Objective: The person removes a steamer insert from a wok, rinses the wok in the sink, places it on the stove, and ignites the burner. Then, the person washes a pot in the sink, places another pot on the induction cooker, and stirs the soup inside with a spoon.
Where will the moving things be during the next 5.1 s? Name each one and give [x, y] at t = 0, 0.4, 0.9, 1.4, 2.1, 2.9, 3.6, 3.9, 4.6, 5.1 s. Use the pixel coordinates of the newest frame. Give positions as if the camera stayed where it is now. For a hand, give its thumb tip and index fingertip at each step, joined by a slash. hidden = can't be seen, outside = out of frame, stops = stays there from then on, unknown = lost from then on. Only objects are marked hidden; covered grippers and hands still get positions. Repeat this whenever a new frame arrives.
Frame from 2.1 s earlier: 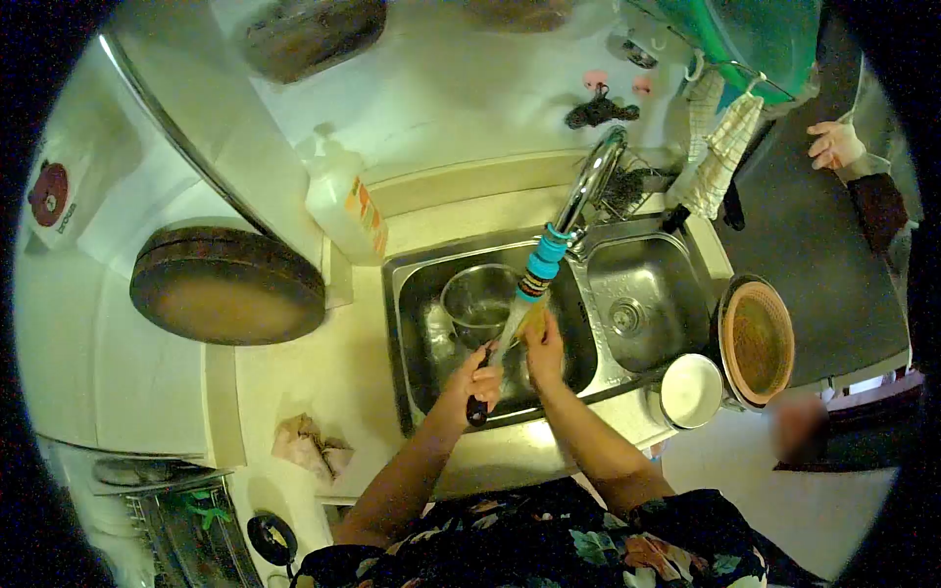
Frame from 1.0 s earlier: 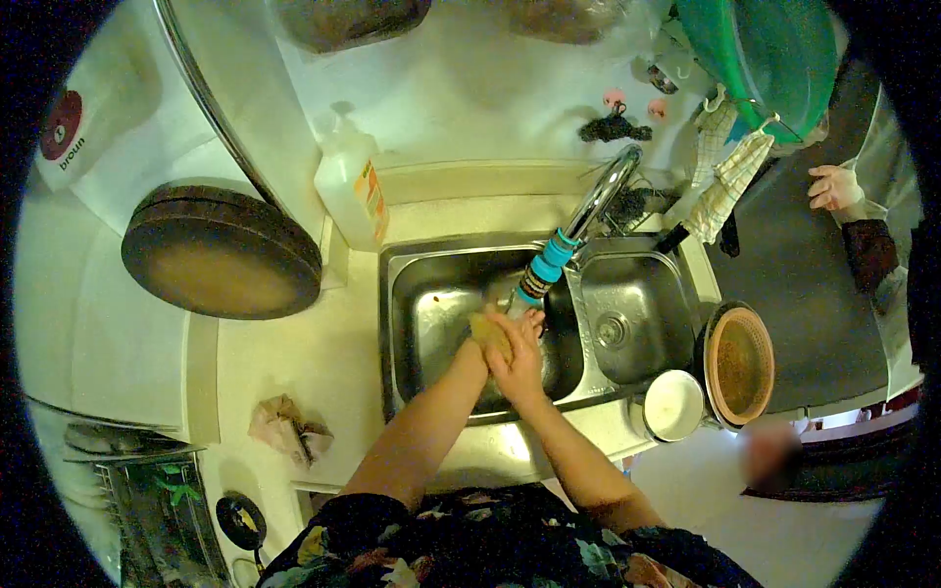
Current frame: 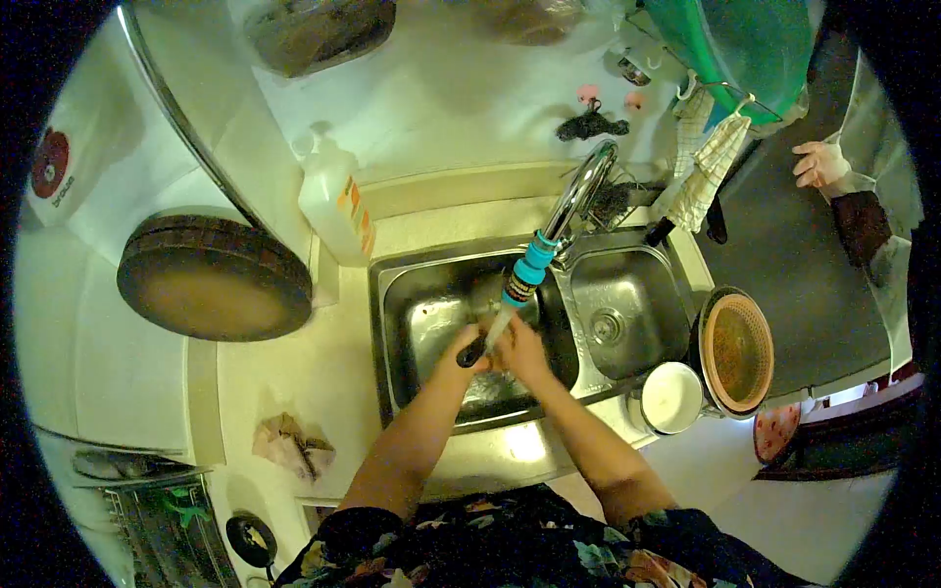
small steel saucepan with black handle: [507, 298] [494, 300] [476, 295] [412, 321] [393, 346] [340, 383] [228, 473] [287, 437] [404, 540] outside
yellow dish sponge: [498, 338] [529, 354] [593, 276] [608, 210] [608, 210] [608, 210] [608, 210] [608, 210] hidden hidden
pinkish dishcloth: [294, 445] [294, 445] [294, 445] [294, 445] [294, 445] [294, 445] [324, 430] [348, 417] [390, 556] outside
left hand: [490, 313]/[502, 319] [499, 326]/[507, 331] [477, 361]/[471, 352] [391, 398]/[395, 391] [388, 439]/[393, 435] [383, 478]/[353, 447] [285, 543]/[283, 521] [343, 492]/[348, 486] [446, 585]/[466, 561] outside
right hand: [496, 335]/[499, 322] [533, 347]/[538, 334] [607, 272]/[618, 258] [558, 273]/[564, 260] [502, 357]/[503, 354] [374, 462]/[354, 437] [321, 405]/[312, 393] [340, 434]/[323, 382] [387, 452]/[369, 466] outside

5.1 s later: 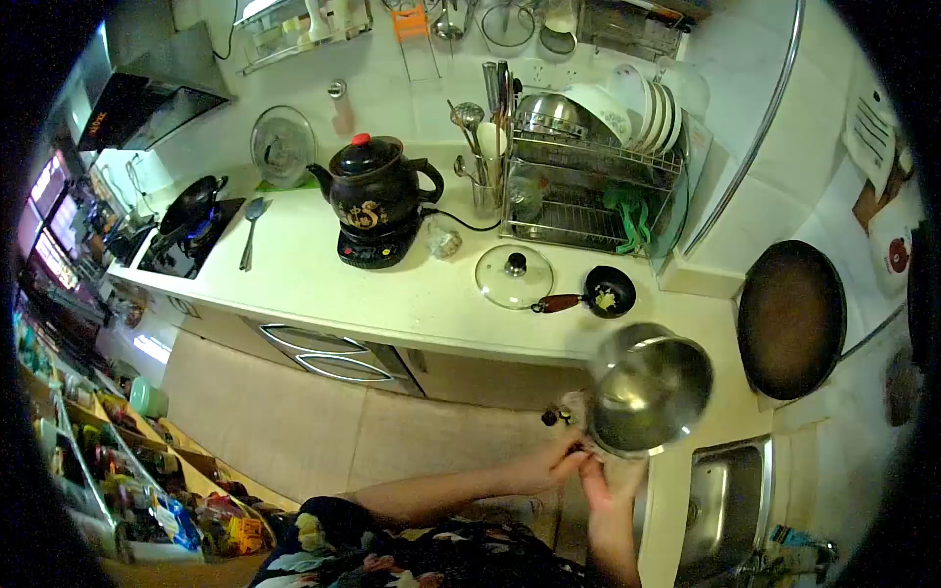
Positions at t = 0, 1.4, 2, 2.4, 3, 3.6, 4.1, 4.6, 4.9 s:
small steel saucepan with black handle: [650, 390] [290, 287] [162, 326] [129, 340] [138, 263] [138, 240] [119, 263] [98, 269] [89, 272]
pinkish dishcloth: [615, 467] [679, 366] hidden hidden hidden hidden hidden hidden hidden
glass lid with black knob: [515, 275] [510, 274] [316, 288] [194, 349] [186, 290] [249, 261] [269, 262] [260, 253] [260, 253]
left hand: [584, 459]/[592, 437] [321, 395]/[324, 391] [223, 404]/[230, 400] [191, 401]/[198, 399] [176, 329]/[182, 329] [162, 298]/[168, 297] [138, 299]/[139, 300] unknown
right hand: [640, 432]/[619, 423] [499, 270]/[502, 244] [288, 280]/[280, 264] [174, 344]/[164, 336] [175, 278]/[168, 270] [236, 249]/[239, 239] [259, 253]/[262, 244] unknown

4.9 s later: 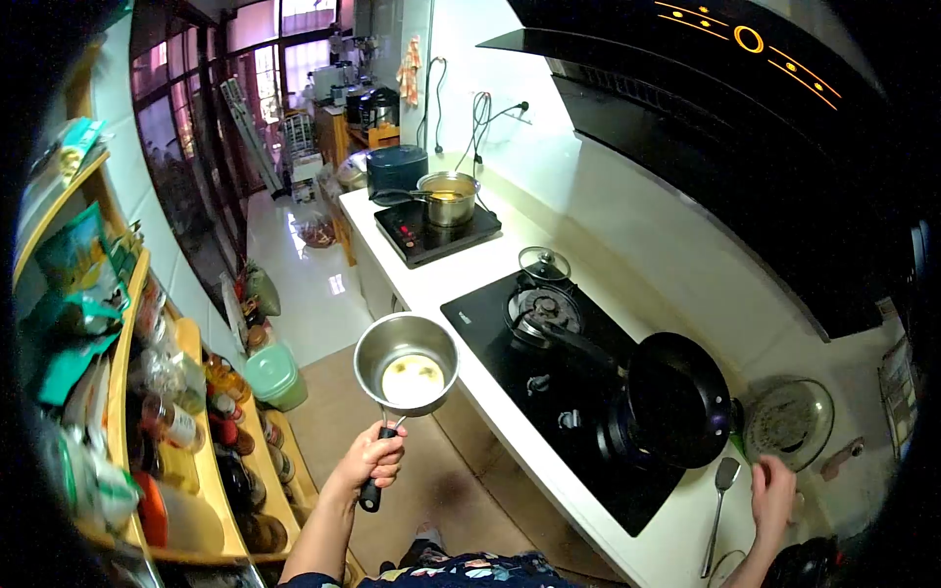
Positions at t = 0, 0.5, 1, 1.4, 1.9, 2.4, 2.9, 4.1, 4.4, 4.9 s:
small steel saucepan with black handle: [406, 365] [442, 279] [471, 236] [499, 231] [523, 225] [529, 231] stops
small steel-rimmed glass lid with black knob: [544, 263] [544, 263] [543, 263] [570, 255] [536, 219] stops
steel ladle with dark handle: hidden [437, 195] [437, 195] [437, 195] [437, 195] [437, 195] [439, 194] [455, 200] [463, 194] [456, 196]
left hand: [401, 442]/[402, 437] [415, 327]/[422, 322] [441, 259]/[445, 261] [470, 245]/[471, 246] [503, 238]/[503, 238] [511, 240]/[508, 248] [392, 253]/[390, 260] [391, 192]/[399, 200] stops
right hand: [757, 472]/[763, 463] [582, 253]/[588, 247] [540, 257]/[543, 248] [568, 244]/[570, 238] [536, 208]/[535, 198] [525, 210]/[531, 198] [420, 192]/[415, 172] [448, 164]/[452, 170] [455, 166]/[458, 170] [438, 183]/[439, 173]

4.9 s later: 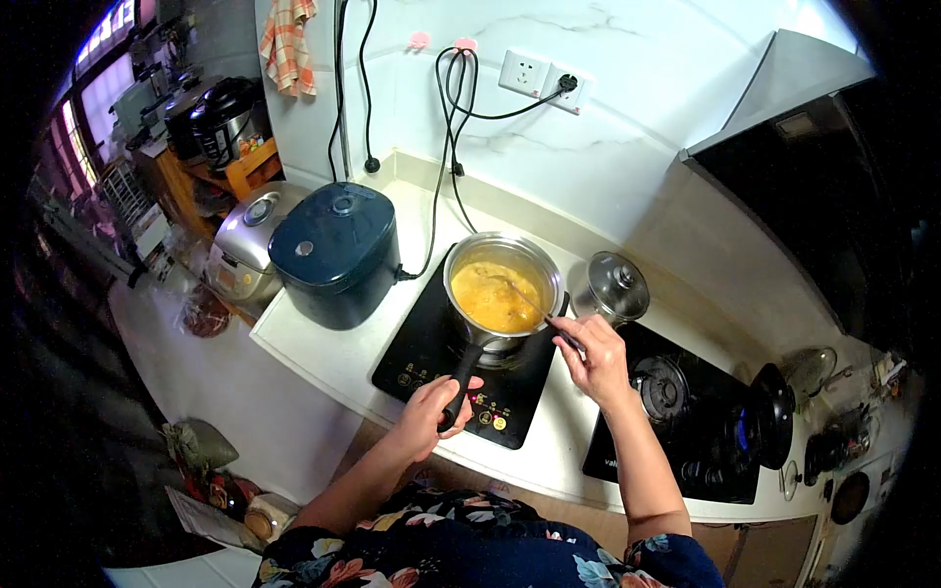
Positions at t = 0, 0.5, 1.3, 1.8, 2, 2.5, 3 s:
steel ladle with dark handle: [535, 307] [532, 337] [504, 304] [498, 306] [498, 306] hidden hidden
left hand: [453, 381]/[479, 384] [452, 380]/[479, 382] [440, 370]/[474, 388] [461, 498]/[457, 497] [535, 535]/[528, 530] outside outside/[708, 585]
right hand: [561, 341]/[562, 322] [573, 369]/[574, 350] [541, 362]/[542, 337] [542, 522]/[540, 505] [585, 558]/[587, 538] outside outside

